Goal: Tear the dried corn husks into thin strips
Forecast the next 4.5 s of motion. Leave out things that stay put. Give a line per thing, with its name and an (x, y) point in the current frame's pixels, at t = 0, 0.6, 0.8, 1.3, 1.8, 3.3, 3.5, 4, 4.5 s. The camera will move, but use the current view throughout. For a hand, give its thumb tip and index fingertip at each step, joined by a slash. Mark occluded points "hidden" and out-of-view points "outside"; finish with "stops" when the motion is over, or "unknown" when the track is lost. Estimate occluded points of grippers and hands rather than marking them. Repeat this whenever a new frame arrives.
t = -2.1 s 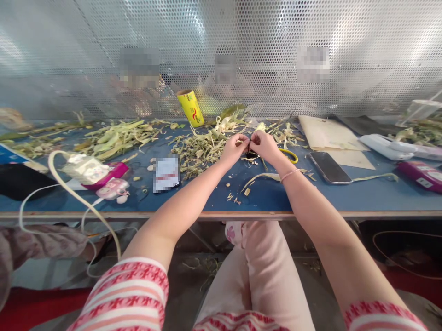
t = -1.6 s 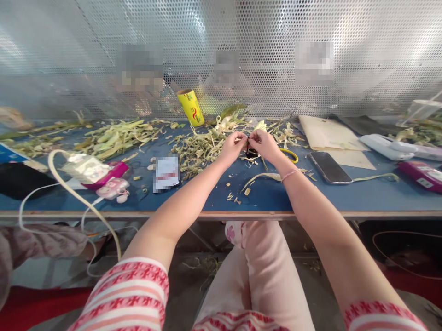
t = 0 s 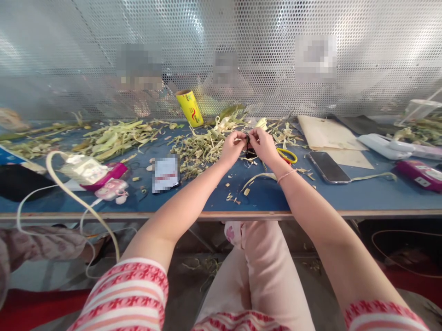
pale green corn husk piece: (260, 125) (259, 125) (259, 126) (255, 133) (255, 135) (242, 146) stops
black cord: (247, 139) (247, 140) (247, 143) (245, 145) (241, 146) (247, 150) (247, 150) (246, 147) (250, 143)
left hand: (246, 139)/(246, 138) (246, 132)/(244, 139) (245, 134)/(243, 141) (243, 139)/(242, 143) (240, 140)/(239, 143) (237, 138)/(235, 142) (239, 137)/(238, 141) (237, 132)/(235, 135) (243, 141)/(242, 133)
right hand: (249, 136)/(248, 136) (250, 137)/(247, 135) (252, 140)/(251, 134) (242, 151)/(244, 153) (243, 151)/(243, 157) (254, 149)/(251, 153) (258, 148)/(256, 152) (253, 144)/(264, 147) (257, 141)/(267, 144)

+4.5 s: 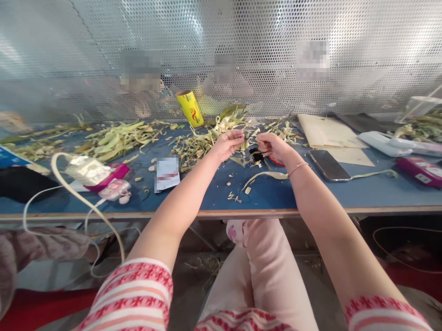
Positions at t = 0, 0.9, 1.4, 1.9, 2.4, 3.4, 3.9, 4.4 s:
left hand: (243, 140)/(242, 133) (235, 138)/(238, 138) (229, 136)/(233, 138) (235, 135)/(236, 137) (244, 139)/(245, 141) (249, 139)/(246, 138) (257, 144)/(249, 147) (250, 137)/(245, 140)
right hand: (257, 140)/(267, 143) (255, 135)/(258, 140) (257, 136)/(259, 141) (258, 137)/(260, 144) (255, 143)/(255, 148) (257, 137)/(257, 142) (252, 137)/(250, 138) (252, 142)/(250, 143)

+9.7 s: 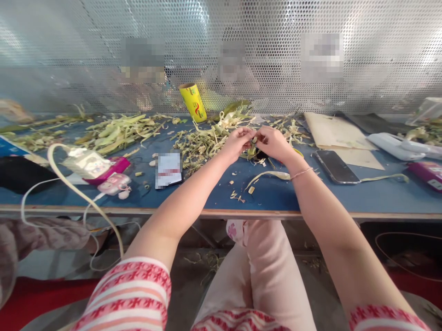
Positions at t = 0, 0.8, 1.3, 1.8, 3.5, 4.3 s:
black cord: (254, 137) (250, 136) (247, 139) (241, 139) (248, 137) (253, 138)
left hand: (257, 131)/(251, 134) (250, 124)/(245, 129) (247, 123)/(243, 129) (244, 120)/(241, 124) unknown
right hand: (259, 142)/(258, 142) (254, 142)/(258, 142) (250, 145)/(261, 149) (241, 147)/(255, 150) (249, 130)/(258, 137) (256, 132)/(260, 129)

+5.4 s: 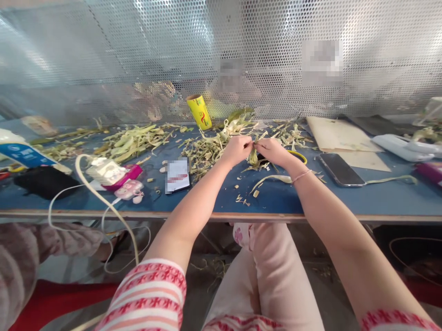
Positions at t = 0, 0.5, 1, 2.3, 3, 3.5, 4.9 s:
pale green corn husk piece: (253, 156) (252, 138) (238, 128) (233, 119) (234, 126) (223, 120) (226, 119)
black cord: (253, 144) (257, 134) (253, 136) (241, 127) (239, 127) (232, 128) (236, 127)
scissors with red and yellow handles: (296, 157) (296, 157) (296, 157) (286, 160) (287, 148) (276, 145) (262, 150)
left hand: (252, 144)/(245, 150) (249, 134)/(246, 136) (241, 143)/(243, 137) (252, 137)/(251, 140) (244, 136)/(245, 136) (239, 135)/(239, 131) (244, 136)/(242, 133)
right hand: (255, 146)/(263, 152) (266, 130)/(271, 141) (265, 134)/(269, 145) (276, 151)/(277, 147) (285, 147)/(291, 145) (264, 143)/(271, 150) (254, 153)/(265, 145)

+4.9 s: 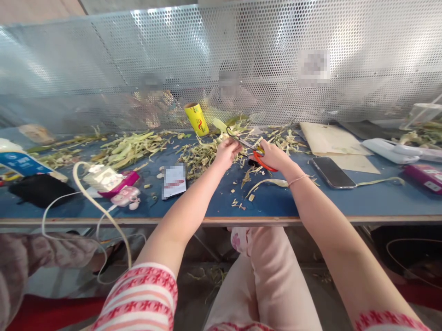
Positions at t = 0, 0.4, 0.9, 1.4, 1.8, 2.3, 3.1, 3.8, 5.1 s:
pale green corn husk piece: (221, 126) (221, 127) (220, 127) (219, 127) (218, 127) (214, 125) (219, 124) (228, 128) (245, 137)
black cord: (231, 133) (230, 133) (230, 132) (229, 133) (229, 132) (227, 132) (231, 132) (233, 134) (238, 153)
scissors with red and yellow handles: (257, 154) (257, 154) (258, 154) (258, 153) (263, 152) (259, 154) (258, 155) (267, 147) (288, 162)
left hand: (239, 142)/(237, 139) (239, 142)/(237, 140) (238, 141)/(236, 140) (237, 140)/(234, 141) (237, 140)/(232, 141) (236, 137)/(230, 138) (237, 140)/(230, 132) (239, 143)/(235, 138) (240, 150)/(240, 148)
right hand: (249, 158)/(259, 150) (249, 156)/(260, 150) (250, 156)/(260, 151) (250, 156)/(261, 150) (251, 152)/(262, 151) (250, 157)/(260, 153) (249, 156)/(260, 153) (262, 149)/(271, 146) (255, 157)/(257, 153)

